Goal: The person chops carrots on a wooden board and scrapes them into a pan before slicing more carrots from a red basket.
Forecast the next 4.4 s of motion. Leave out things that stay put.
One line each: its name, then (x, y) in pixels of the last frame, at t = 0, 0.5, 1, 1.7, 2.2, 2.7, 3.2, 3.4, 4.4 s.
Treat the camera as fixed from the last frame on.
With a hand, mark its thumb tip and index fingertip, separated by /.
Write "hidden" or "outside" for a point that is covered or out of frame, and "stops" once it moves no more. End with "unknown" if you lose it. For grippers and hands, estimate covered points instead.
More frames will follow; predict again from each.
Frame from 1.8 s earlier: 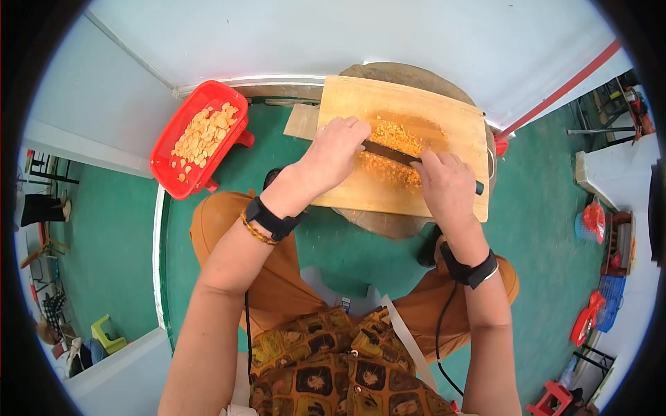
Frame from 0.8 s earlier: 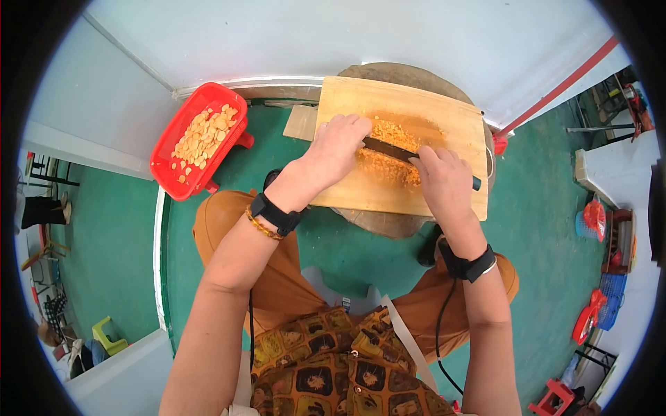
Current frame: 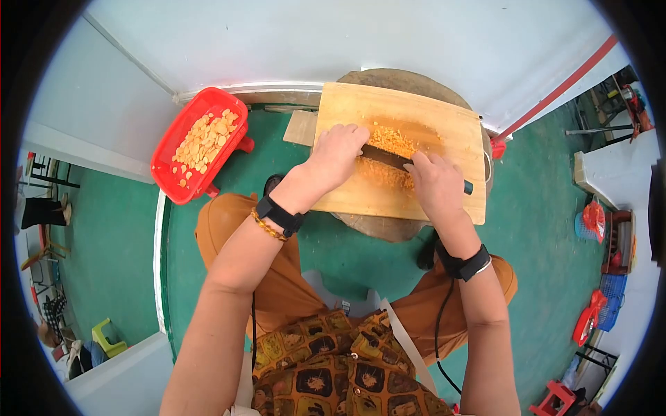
black kitchen knife: (396, 161) (398, 163) (393, 167) (397, 163) (397, 162) (399, 160) (396, 173) (388, 184) (396, 169)
left hand: (352, 148)/(359, 143) (349, 152)/(357, 147) (346, 155)/(354, 150) (350, 149)/(357, 145) (351, 149)/(360, 143) (352, 148)/(359, 144) (349, 159)/(355, 153) (345, 170)/(351, 164) (349, 154)/(356, 149)
right hand: (409, 166)/(421, 170) (409, 171)/(421, 174) (406, 175)/(415, 177) (409, 169)/(419, 173) (412, 168)/(421, 172) (411, 167)/(422, 170) (410, 180)/(421, 182) (403, 189)/(414, 191) (410, 176)/(420, 180)

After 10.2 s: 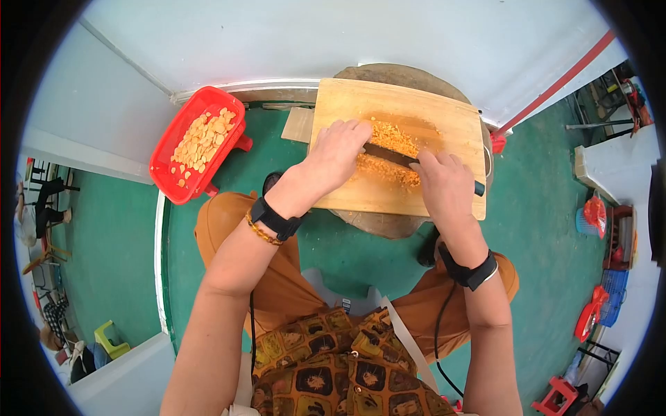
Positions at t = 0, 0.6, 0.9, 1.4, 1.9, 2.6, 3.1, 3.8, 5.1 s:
black kitchen knife: (402, 160) (397, 163) (396, 164) (390, 169) (394, 169) (384, 184) (388, 148) (410, 147) (385, 145)
left hand: (353, 146)/(361, 142) (348, 153)/(355, 146) (346, 155)/(353, 149) (345, 158)/(351, 153) (343, 161)/(351, 155) (341, 175)/(346, 165) (332, 108)/(327, 86) (327, 92)/(323, 75) (324, 90)/(319, 72)
right hand: (414, 166)/(424, 170) (409, 171)/(420, 174) (407, 172)/(418, 175) (406, 176)/(416, 177) (407, 177)/(416, 179) (401, 194)/(409, 194) (413, 172)/(425, 174) (414, 180)/(417, 180) (391, 166)/(399, 171)

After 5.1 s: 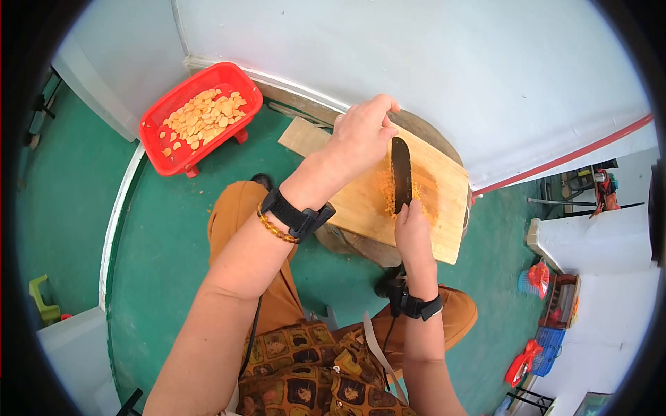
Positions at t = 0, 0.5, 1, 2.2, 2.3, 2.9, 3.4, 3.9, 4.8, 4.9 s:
black kitchen knife: (403, 185) (404, 179) (397, 182) (406, 185) (406, 185) (413, 187) (424, 183) (421, 190) (454, 216) (446, 210)
right hand: (403, 205)/(407, 210) (402, 203)/(406, 207) (398, 203)/(403, 206) (408, 206)/(412, 210) (408, 207)/(412, 210) (415, 208)/(418, 211) (422, 208)/(424, 212) (423, 212)/(426, 215) (448, 234)/(449, 238) (441, 228)/(443, 232)

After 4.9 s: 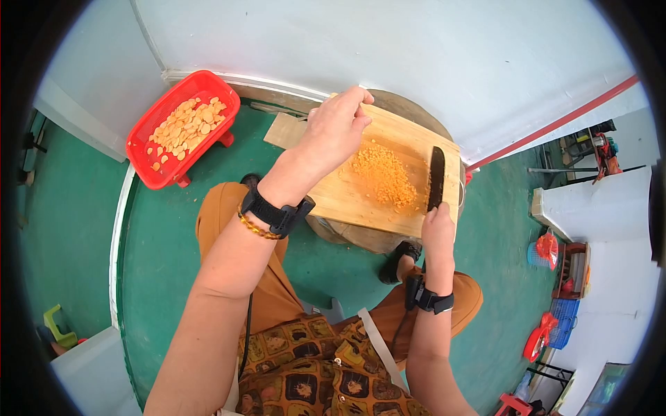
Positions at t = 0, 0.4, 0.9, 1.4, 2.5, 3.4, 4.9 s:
black kitchen knife: (436, 187) (414, 169) (413, 171) (406, 169) (408, 165) (411, 175) hidden
right hand: (433, 207)/(436, 211) (414, 193)/(418, 197) (415, 193)/(420, 197) (412, 193)/(417, 197) (416, 186)/(421, 189) (419, 198)/(424, 203) unknown

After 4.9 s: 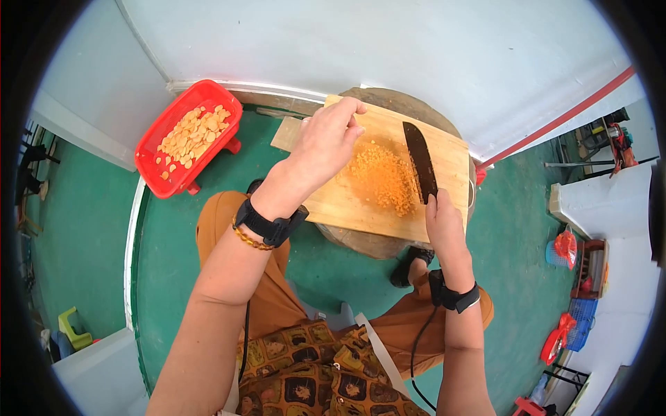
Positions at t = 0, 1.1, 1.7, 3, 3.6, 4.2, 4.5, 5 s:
black kitchen knife: hidden (425, 174) (437, 168) (406, 168) (429, 177) (435, 184) (429, 189) (426, 197)
pile of chopped carrot: (384, 178) (384, 178) (384, 178) (384, 178) (382, 168) (388, 171) (396, 167) (386, 182)
left hand: (357, 128)/(357, 110) (356, 128)/(357, 111) (354, 127)/(355, 110) (354, 128)/(355, 113) (399, 203)/(415, 178) (405, 227)/(423, 193) (409, 207)/(417, 173) (393, 170)/(394, 141)

